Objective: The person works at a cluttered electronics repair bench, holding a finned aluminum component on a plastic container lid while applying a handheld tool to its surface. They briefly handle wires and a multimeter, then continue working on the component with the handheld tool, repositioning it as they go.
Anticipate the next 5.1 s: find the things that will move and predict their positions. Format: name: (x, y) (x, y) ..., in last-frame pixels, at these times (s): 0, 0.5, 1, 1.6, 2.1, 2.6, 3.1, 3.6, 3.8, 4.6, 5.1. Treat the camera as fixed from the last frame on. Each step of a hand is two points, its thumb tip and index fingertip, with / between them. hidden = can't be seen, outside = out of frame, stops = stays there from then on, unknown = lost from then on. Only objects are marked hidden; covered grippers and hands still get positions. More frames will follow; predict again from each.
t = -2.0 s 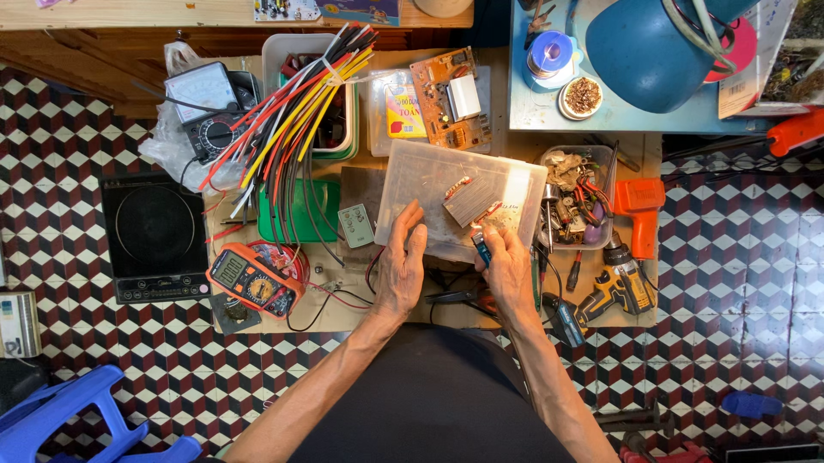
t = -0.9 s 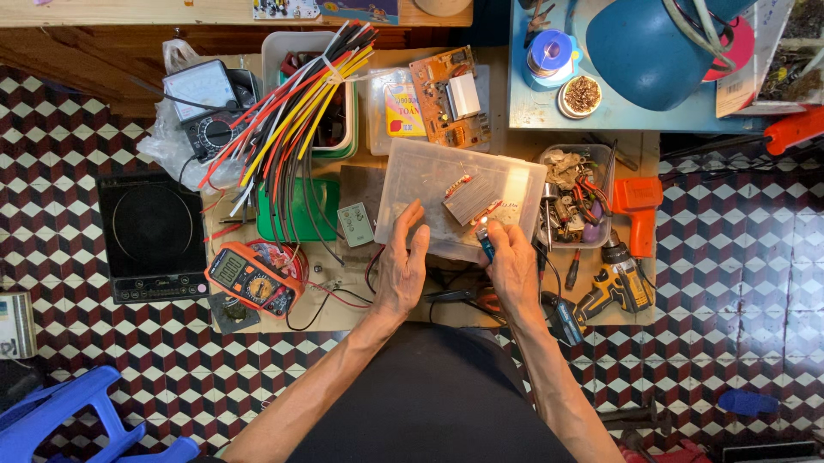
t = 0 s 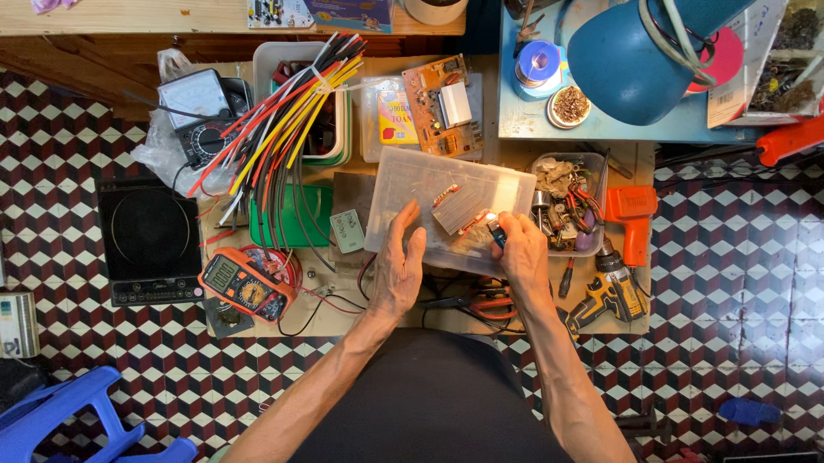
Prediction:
blue lighter: (497, 233) (497, 231) (505, 226) (498, 217) stops
left hand: (421, 230)/(410, 203) (417, 229)/(406, 204) (417, 227)/(408, 203) (444, 249)/(434, 203) (455, 246)/(456, 194) (454, 241)/(449, 195) (455, 246)/(449, 196) (456, 240)/(451, 191) (458, 240)/(452, 191) (456, 243)/(450, 193) (451, 245)/(448, 197)
right hand: (507, 215)/(496, 236) (504, 209)/(498, 234) (516, 205)/(505, 228) (503, 233)/(510, 221) (471, 238)/(476, 235) (472, 236)/(478, 234) (471, 235)/(476, 232) stops

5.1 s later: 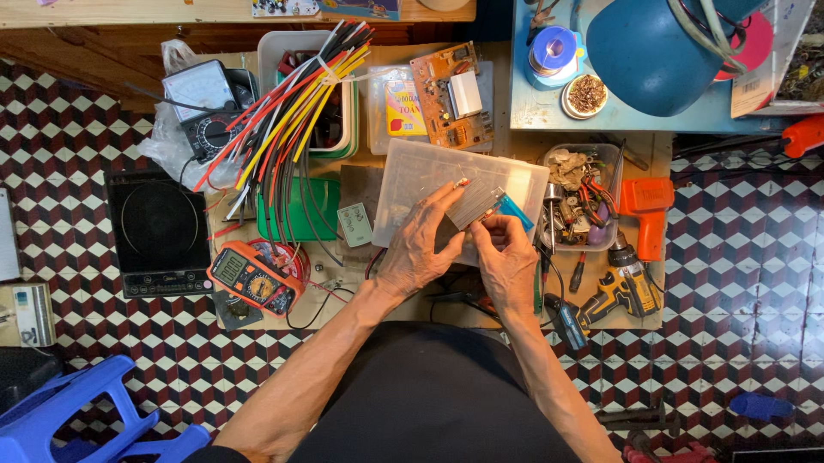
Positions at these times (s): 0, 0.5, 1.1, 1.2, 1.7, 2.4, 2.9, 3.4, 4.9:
left hand: (460, 238)/(457, 190) (464, 239)/(458, 189) (474, 222)/(462, 177) (480, 220)/(465, 175) (483, 219)/(461, 170) (482, 219)/(456, 171) (460, 220)/(435, 172) (432, 229)/(406, 190) (445, 228)/(442, 199)
right hand: (476, 225)/(480, 227) (507, 231)/(500, 234) (499, 213)/(496, 210) (496, 213)/(496, 209) (493, 213)/(492, 209) (493, 228)/(493, 209) (508, 224)/(507, 214) (495, 207)/(493, 216) (490, 208)/(490, 210)

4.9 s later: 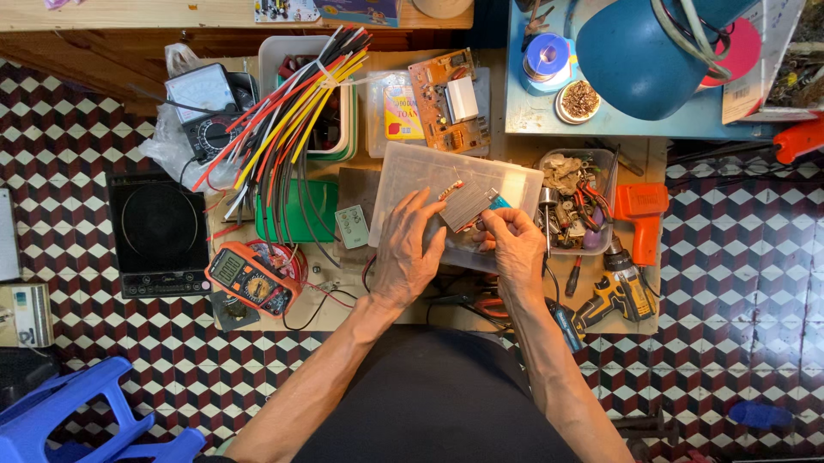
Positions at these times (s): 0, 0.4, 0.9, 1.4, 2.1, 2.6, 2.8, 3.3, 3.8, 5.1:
small transformer with copper windings: (465, 207) (465, 205) (467, 205) (463, 193) (456, 190) stops
left hand: (442, 231)/(439, 202) (441, 239)/(434, 227) (452, 243)/(457, 243) (451, 226)/(454, 223) (454, 224)/(455, 216) (451, 224)/(454, 217) (452, 222)/(453, 220) (463, 233)/(457, 221) (465, 235)/(451, 219) (478, 245)/(461, 211)
right hand: (487, 212)/(487, 214) (474, 230)/(485, 221) (472, 225)/(491, 213) (488, 219)/(494, 207) (466, 217)/(483, 181) (463, 218)/(481, 181) (461, 215)/(481, 180) (461, 216)/(481, 181) (462, 217)/(482, 181) (492, 217)/(497, 186)

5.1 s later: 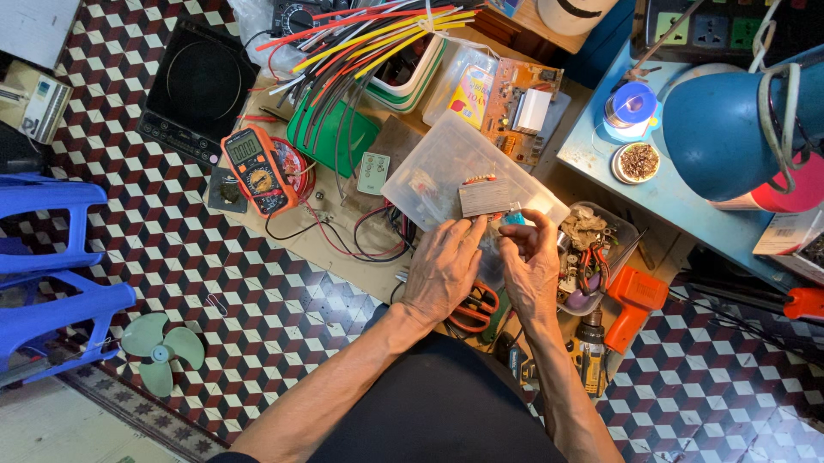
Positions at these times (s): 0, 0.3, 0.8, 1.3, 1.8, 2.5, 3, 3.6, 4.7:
small transformer with copper windings: (484, 197) (484, 197) (485, 196) (484, 198) (484, 197) (486, 198) (487, 193) (508, 205) (495, 195)
small pale gray-green labeled box: (373, 174) (373, 174) (373, 174) (373, 174) (373, 174) (373, 174) (373, 174) (373, 174) (355, 240)
left hand: (479, 254)/(481, 215) (466, 244)/(471, 210) (482, 218)/(465, 205) (482, 219)/(459, 199) (476, 219)/(459, 199) (482, 217)/(471, 182) (458, 216)/(450, 194) (485, 211)/(496, 191) (367, 230)/(374, 225)
right hand: (504, 239)/(523, 215) (511, 237)/(523, 219) (504, 216)/(503, 216) (500, 216)/(506, 216) (505, 216)/(501, 215) (503, 215)/(501, 216) (534, 204)/(533, 200) (538, 238)/(563, 211) (503, 309)/(509, 290)

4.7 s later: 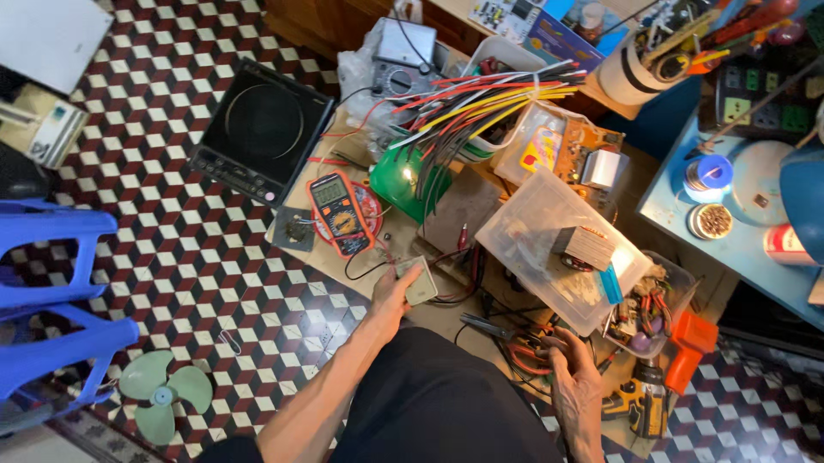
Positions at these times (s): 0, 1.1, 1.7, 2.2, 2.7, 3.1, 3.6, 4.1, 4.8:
small transformer with copper windings: (583, 248) (583, 248) (583, 248) (583, 248) (583, 248) (583, 248) (583, 248) (572, 252) (562, 256)
small pale gray-green labeled box: (416, 280) (255, 319) (230, 320) (348, 240) (433, 250) (457, 219) (449, 222) stops
left hand: (415, 269)/(418, 263) (247, 306)/(260, 299) (220, 301)/(231, 303) (358, 229)/(353, 223) (440, 248)/(429, 234) (453, 223)/(454, 197) (508, 280)/(483, 249) (555, 275)/(524, 228) (521, 278)/(539, 228)

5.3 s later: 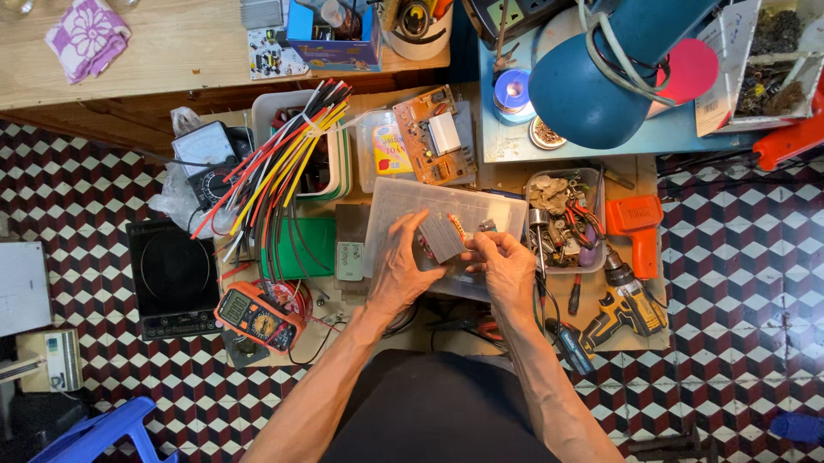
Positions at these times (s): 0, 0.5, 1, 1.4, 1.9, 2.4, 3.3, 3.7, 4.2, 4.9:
small transformer with copper windings: (444, 237) (447, 237) (479, 234) (472, 231) (479, 225) (478, 230) (456, 235) (458, 242) stops
blue lighter: (488, 228) (495, 229) hidden hidden hidden hidden (505, 235) (516, 228) stops
left hand: (445, 270)/(423, 212) (478, 259)/(447, 204) (509, 250)/(474, 192) (506, 243)/(467, 201) (503, 240)/(471, 210) (501, 243)/(471, 214) (488, 245)/(461, 219) (486, 256)/(465, 227) (490, 259)/(471, 234) (491, 258)/(471, 239)
right hand: (481, 235)/(474, 239) (508, 238)/(497, 241) (525, 245)/(518, 237) (525, 244)/(517, 238) (524, 241)/(518, 236) (518, 243)/(513, 241) (504, 244)/(496, 242) (514, 250)/(524, 238) (487, 247)/(495, 242) (495, 248)/(502, 245)

